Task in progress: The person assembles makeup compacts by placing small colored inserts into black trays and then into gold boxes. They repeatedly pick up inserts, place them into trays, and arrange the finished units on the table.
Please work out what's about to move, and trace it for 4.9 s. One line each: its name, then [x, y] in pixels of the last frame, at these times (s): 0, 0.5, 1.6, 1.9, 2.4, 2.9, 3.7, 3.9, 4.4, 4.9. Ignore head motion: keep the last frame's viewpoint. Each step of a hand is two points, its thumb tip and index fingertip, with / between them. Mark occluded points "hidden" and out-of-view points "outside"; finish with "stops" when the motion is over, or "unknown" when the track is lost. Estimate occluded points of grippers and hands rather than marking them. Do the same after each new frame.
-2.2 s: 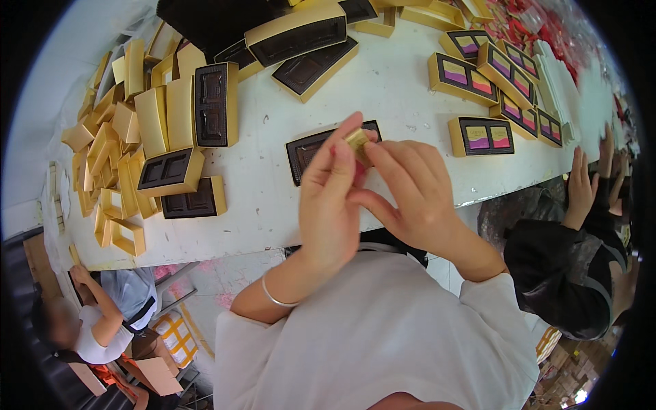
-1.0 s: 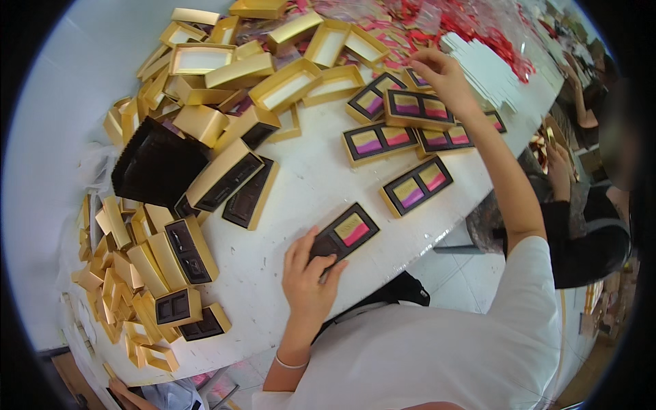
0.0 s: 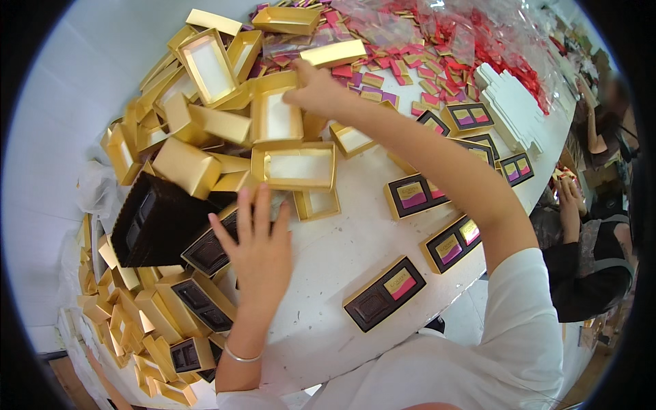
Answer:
gold box with dark tray: [217, 244] [210, 260] [209, 259] [213, 255] stops
purple and gold packet: hidden hidden hidden [353, 126] [349, 318] [368, 327] [373, 332] [365, 322] [369, 305] [368, 311]
purple and gold packet: hidden hidden hidden hidden hidden [341, 353] [344, 343] [349, 342] [342, 333] [336, 324]
empty gold box: [277, 108] [182, 149] hidden hidden hidden hidden hidden hidden hidden hidden
left hand: [286, 234]/[281, 210] [272, 255]/[253, 242] [282, 269]/[268, 263] [264, 274]/[303, 243] [318, 283]/[363, 277] [355, 327]/[361, 319] [357, 322]/[368, 314] [346, 313]/[351, 301] [373, 323]/[348, 291] [361, 320]/[342, 291]
right hand: [283, 99]/[296, 67] [198, 125]/[198, 98] [310, 72]/[304, 70] [321, 103]/[307, 104] [366, 302]/[344, 295] [393, 328]/[381, 330] [389, 324]/[379, 314] [384, 334]/[381, 322] [385, 304]/[376, 297] [380, 309]/[372, 297]

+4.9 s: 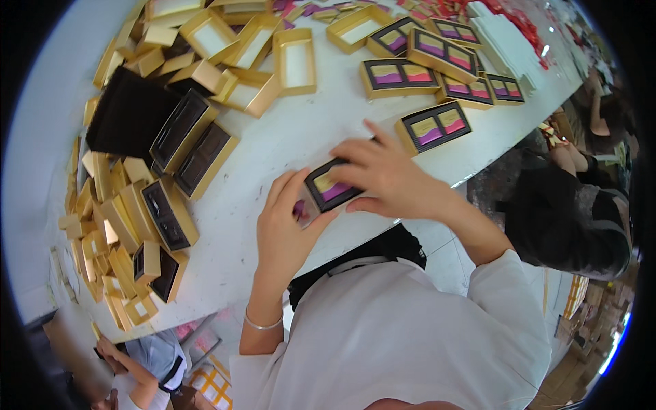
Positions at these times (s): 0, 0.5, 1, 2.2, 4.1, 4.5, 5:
gold box with dark tray: [343, 179] [454, 79] stops
gold box with dark tray: [206, 161] [205, 157] [276, 190] [314, 177] [347, 205] stops
gold box with dark tray: [182, 130] [182, 130] [182, 130] [182, 130] [182, 130] [182, 130] [311, 160]
purple and gold packet: [332, 184] [389, 126] [443, 72] stops
purple and gold packet: [299, 210] hidden hidden [314, 185] [327, 213] stops
purple and gold packet: hidden hidden hidden hidden [279, 179] [316, 164] [299, 168]
left hand: [328, 211]/[307, 167] [208, 197]/[199, 183] [270, 225]/[267, 213] [304, 219]/[276, 178] [249, 164]/[260, 130] [299, 181]/[300, 162] [303, 198]/[278, 145]
right hand: [350, 199]/[341, 179] [453, 90]/[452, 67] [313, 206]/[288, 195] [314, 174]/[308, 170] [315, 195]/[292, 167] [318, 157]/[310, 147] [309, 183]/[297, 171]

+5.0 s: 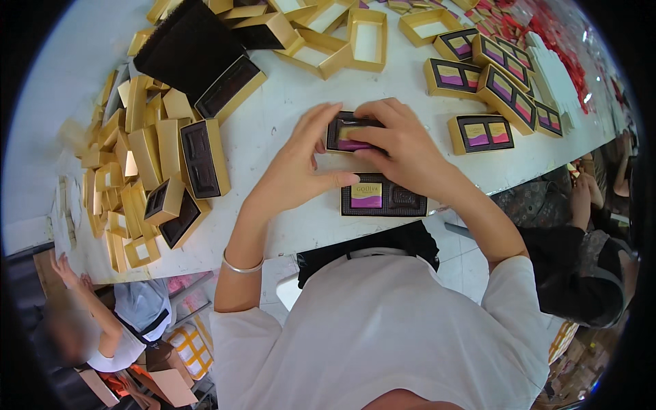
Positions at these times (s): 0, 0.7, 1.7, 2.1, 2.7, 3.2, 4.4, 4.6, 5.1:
gold box with dark tray: [367, 133] [369, 131] [368, 124] [368, 122] stops
purple and gold packet: [353, 138] [350, 124] stops
pink and gold packet: hidden hidden [403, 52] [399, 104] [394, 117] [377, 109] stops
left hand: [353, 167]/[340, 110] [375, 193]/[345, 122] [388, 185]/[375, 131] [386, 178]/[375, 129] [386, 175]/[373, 125] [380, 178]/[370, 128] [385, 175]/[372, 128] [382, 174]/[370, 128] [390, 176]/[373, 128]
right hand: [362, 154]/[354, 139] [394, 46]/[389, 38] [408, 53]/[395, 42] [401, 104]/[397, 94] [391, 145]/[391, 117] [375, 129]/[385, 126] [476, 36]/[471, 26] [473, 40]/[468, 26] [461, 14]/[458, 6]

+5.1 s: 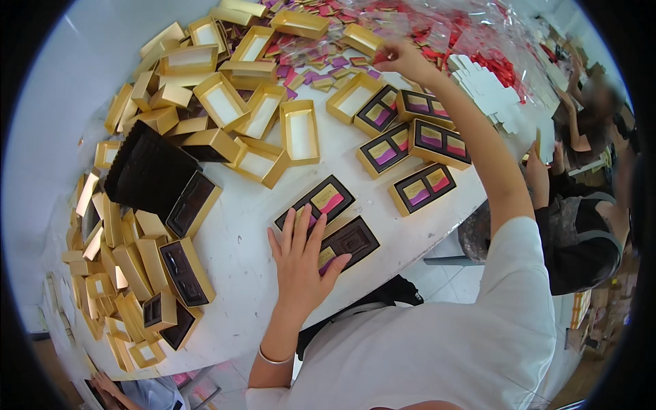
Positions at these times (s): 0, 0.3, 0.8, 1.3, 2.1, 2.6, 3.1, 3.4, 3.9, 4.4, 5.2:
gold box with dark tray: [344, 246] [344, 246] [340, 248] [338, 239] [429, 156] [435, 155] stops
gold box with dark tray: [315, 207] [315, 207] [315, 207] [310, 208] [345, 152] stops
purple and gold packet: [327, 259] [327, 259] [327, 259] [327, 259] [423, 158] stops
pink and gold packet: [381, 56] [361, 228] [354, 247] [345, 235] [414, 184] [448, 157] stops
open gold box: [299, 131] [299, 131] [299, 131] [299, 131] [299, 131] [279, 129] [271, 210] [264, 216] [307, 239] [326, 296] [326, 272]
open gold box: [257, 161] [257, 161] [257, 161] [257, 161] [239, 169] [241, 280] stops
dark brown plastic tray: hidden hidden hidden hidden hidden hidden hidden hidden [124, 138] [313, 261] [325, 264]
left hand: [347, 254]/[323, 217] [344, 248]/[330, 210] [343, 263]/[317, 214] [340, 264]/[325, 221] [305, 196]/[288, 170] [166, 189]/[108, 186] [164, 175]/[112, 170] [146, 155]/[111, 138] [130, 163]/[120, 162] [289, 273]/[296, 264] [326, 298]/[302, 253]
right hand: [381, 70]/[377, 62] [371, 222]/[366, 228] [368, 264]/[360, 254] [356, 229]/[353, 219] [418, 121]/[423, 94] [263, 136]/[273, 96] [246, 212]/[238, 179] [267, 212]/[255, 185] [360, 264]/[357, 260] [371, 262]/[355, 246] [363, 264]/[329, 250]

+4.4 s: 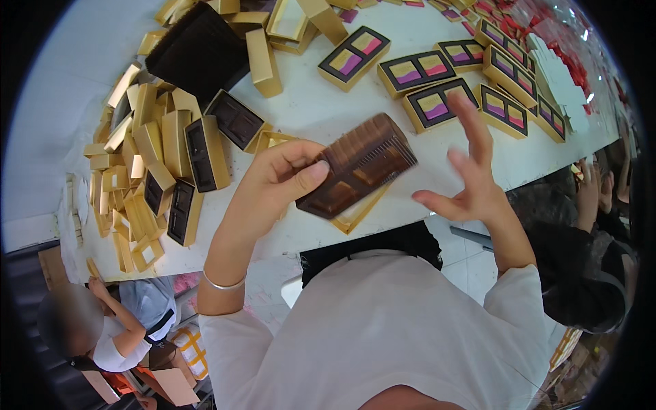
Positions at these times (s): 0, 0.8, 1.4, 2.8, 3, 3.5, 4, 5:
open gold box: [361, 208] [364, 189] [359, 190] [364, 112] stops
open gold box: [277, 143] [277, 143] [277, 143] [272, 183] [261, 207] [374, 179] [372, 182] [375, 190]
dark brown plastic tray: [357, 166] [365, 181] [360, 187] [364, 111] stops
dark brown plastic tray: hidden hidden hidden hidden [181, 32] [165, 9] [405, 190] [375, 188]
left hand: [327, 169]/[336, 164] [354, 220]/[343, 162] [350, 219]/[353, 162] [283, 211]/[253, 186] [273, 239]/[243, 212] [358, 209]/[353, 161] [359, 207]/[353, 142] [355, 218]/[358, 158]
right hand: [419, 187]/[413, 152] [405, 192]/[375, 162] [417, 193]/[395, 185] [283, 75]/[250, 39] [219, 30]/[210, 26] [192, 14]/outside [402, 188]/[438, 177] [412, 230]/[404, 190]

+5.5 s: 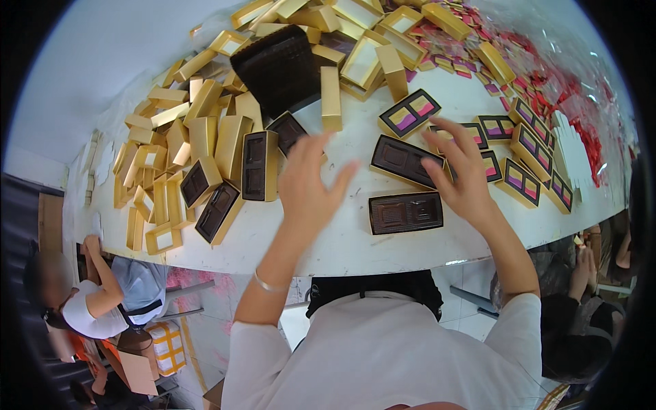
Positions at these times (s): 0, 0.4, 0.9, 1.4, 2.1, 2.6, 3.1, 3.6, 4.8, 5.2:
dark brown plastic tray: hidden hidden hidden [257, 50] [554, 89] [554, 209] [448, 260] [425, 248] [405, 239] [407, 234]
open gold box: hidden hidden [441, 88] [441, 88] [443, 92] [470, 124] [411, 251] [425, 251] [405, 241] [407, 235]
gold box with dark tray: [331, 98] [335, 96] [310, 211] [314, 201] [327, 187] stops
left hand: [359, 167]/[331, 135] [338, 119]/[321, 130] [294, 248]/[279, 236] [298, 234]/[288, 220] [425, 91]/[437, 68] [445, 152]/[458, 89] [415, 270]/[418, 222] [408, 265]/[416, 222] [405, 261]/[407, 220] [405, 252]/[414, 196]
right hand: [426, 162]/[427, 134] [408, 115]/[406, 95] [331, 52]/[324, 31] [285, 57]/[285, 56] [573, 86]/[553, 70] [573, 218]/[553, 186] [446, 261]/[443, 241] [454, 268]/[448, 252] [433, 281]/[429, 237] [395, 151]/[391, 117]

